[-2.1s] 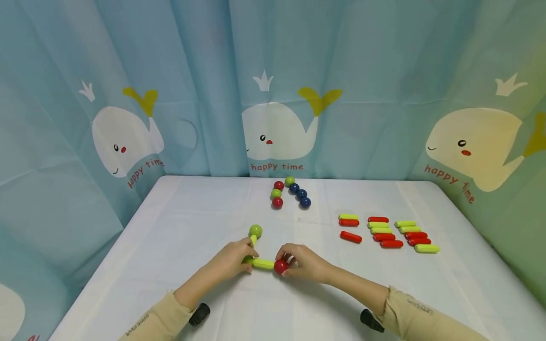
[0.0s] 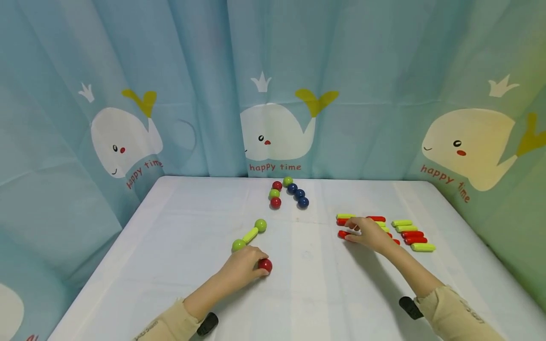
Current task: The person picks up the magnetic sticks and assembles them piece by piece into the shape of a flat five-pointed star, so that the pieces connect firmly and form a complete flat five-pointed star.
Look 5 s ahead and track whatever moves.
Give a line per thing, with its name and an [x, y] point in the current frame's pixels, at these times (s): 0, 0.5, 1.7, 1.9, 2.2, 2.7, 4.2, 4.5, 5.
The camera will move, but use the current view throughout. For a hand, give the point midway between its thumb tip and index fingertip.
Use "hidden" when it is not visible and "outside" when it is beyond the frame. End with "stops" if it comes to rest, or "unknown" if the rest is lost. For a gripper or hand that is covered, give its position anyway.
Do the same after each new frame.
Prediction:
red magnetic stick: [347, 236] [348, 236] [332, 236] [321, 239] [305, 245] [289, 255] [280, 261] stops
right hand: [356, 234] [357, 238] [342, 239] [331, 241] [315, 247] [298, 259] [289, 253] [293, 231] [293, 210]

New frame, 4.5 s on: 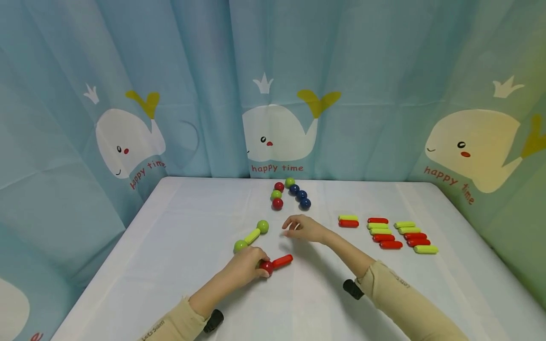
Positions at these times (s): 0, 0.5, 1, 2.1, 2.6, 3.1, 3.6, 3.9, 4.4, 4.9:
red magnetic ball: [266, 268] [266, 268] [267, 268] [266, 268] [266, 267] hidden hidden hidden [253, 266] [250, 263]
red magnetic stick: [282, 260] [282, 261] [283, 261] [283, 261] [282, 262] [282, 264] [281, 257] [278, 262] [269, 268] [268, 268]
red magnetic ball: [277, 204] [277, 204] [277, 204] [283, 210] [288, 224] [291, 236] [295, 250] [294, 256] [286, 268] [285, 272]
green magnetic ball: [263, 226] [263, 226] [263, 226] [263, 226] [263, 226] [263, 226] [261, 226] [261, 227] [269, 229] [279, 231]
lime green magnetic stick: [253, 236] [253, 236] [253, 236] [253, 236] [253, 236] [253, 236] [251, 236] [251, 235] [254, 233] [264, 232]
green magnetic ball: [241, 246] [241, 246] [241, 246] [241, 246] [241, 246] [241, 246] [239, 248] [237, 247] [239, 238] [247, 234]
left hand: [279, 271] [280, 270] [280, 270] [280, 270] [283, 265] [288, 266] [286, 263] [282, 269] [265, 271] [265, 266]
right hand: [295, 232] [295, 210] [291, 203] [291, 212] [296, 225] [300, 237] [303, 252] [303, 257] [296, 268] [295, 272]

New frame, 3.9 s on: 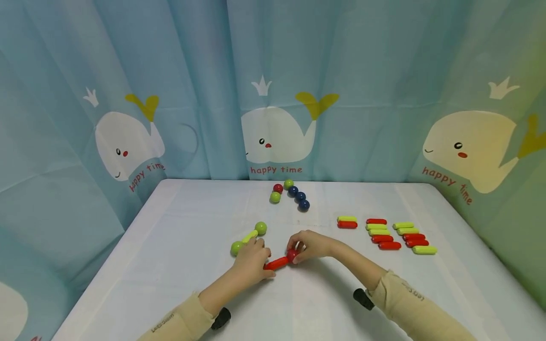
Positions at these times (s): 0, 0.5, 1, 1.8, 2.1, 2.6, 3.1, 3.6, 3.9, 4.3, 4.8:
red magnetic stick: [277, 263] [268, 269] [267, 269] [269, 271] stops
red magnetic ball: [293, 257] [285, 269] [284, 273] stops
red magnetic stick: [347, 224] [347, 224] [347, 224] [347, 224] [347, 224] [346, 224] [341, 227] [320, 236] [312, 239] [303, 248] [295, 253]
green magnetic ball: [260, 228] [268, 230] [278, 232] stops
lime green magnetic stick: [250, 237] [253, 235] [263, 233] stops
green magnetic ball: [236, 248] [238, 239] [246, 235] stops
left hand: [281, 270] [264, 273] [264, 267] [286, 272] [295, 274] stops
right hand: [302, 258] [295, 269] [294, 273] [331, 241] [353, 225] [354, 226] [348, 230] [325, 232] [319, 235] [310, 244] [305, 248]

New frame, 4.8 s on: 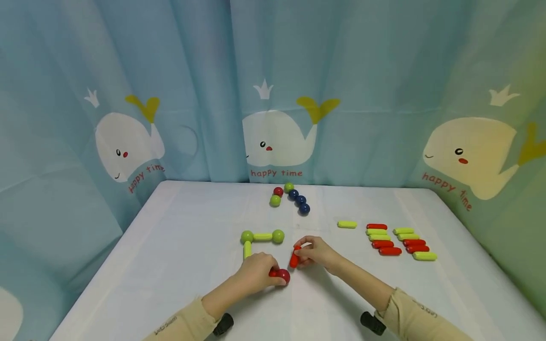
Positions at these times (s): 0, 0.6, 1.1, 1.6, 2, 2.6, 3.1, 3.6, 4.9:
blue magnetic ball: [304, 209] [304, 209] [304, 209] [304, 209] [304, 209] [304, 208] [305, 209] [306, 214] [304, 237]
left hand: [291, 280] [291, 279] [291, 279] [290, 279] [291, 279] [292, 270] [284, 235] [280, 232] [295, 272]
right hand: [305, 252] [300, 256] [299, 255] [300, 252] [308, 242] [316, 212] [314, 211] [313, 214] [311, 234]

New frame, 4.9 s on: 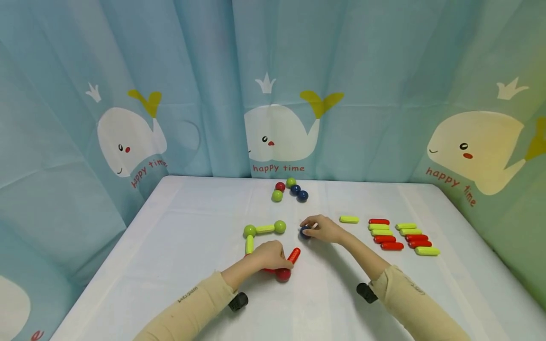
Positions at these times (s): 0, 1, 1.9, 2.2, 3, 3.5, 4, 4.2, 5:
blue magnetic ball: [305, 232] [299, 248] stops
lime green magnetic stick: [349, 219] [349, 219] [349, 219] [349, 219] [346, 219] [345, 219] [330, 218] [320, 218] [291, 234]
left hand: [297, 267] [288, 240] [264, 233] stops
right hand: [313, 230] [307, 244] [306, 243] [307, 244] [338, 216] [355, 219] [340, 219] [329, 219] [300, 232]

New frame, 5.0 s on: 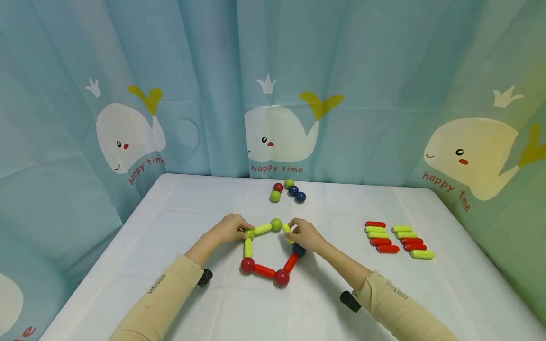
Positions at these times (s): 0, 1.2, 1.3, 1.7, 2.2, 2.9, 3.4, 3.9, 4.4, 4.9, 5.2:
red magnetic ball: [247, 265] [250, 264] [251, 264] [260, 258] [260, 250] [262, 249] [262, 250] [262, 250] hidden hidden hidden
red magnetic stick: [264, 272] [267, 269] [268, 268] [277, 263] [277, 252] [279, 251] [279, 251] [279, 251] hidden hidden hidden
red magnetic ball: [282, 278] [285, 274] [286, 273] [294, 266] [294, 257] stops
red magnetic stick: [291, 263] [292, 259] [292, 258] [300, 251] [300, 241] stops
blue magnetic ball: [299, 250] [298, 246] [299, 246] [304, 239] hidden hidden hidden [305, 228] stops
lime green magnetic stick: [288, 234] [286, 233] [286, 231] [293, 227] [293, 220] stops
green magnetic ball: [276, 224] [277, 224] [276, 224] [283, 220] [282, 212] stops
lime green magnetic stick: [263, 229] [263, 229] [263, 228] [269, 224] [270, 217] stops
green magnetic ball: [249, 233] [250, 233] [250, 233] [256, 229] [258, 222] stops
lime green magnetic stick: [247, 248] [249, 247] [249, 247] [258, 243] [259, 235] stops
left hand: [261, 234] [263, 234] [263, 234] [272, 228] [271, 222] [271, 220] [270, 220] [287, 232] [309, 252] stops
right hand: [298, 232] [295, 233] [295, 232] [304, 228] [305, 223] [305, 221] [305, 220] [315, 221] [331, 229] [359, 233] [383, 243]

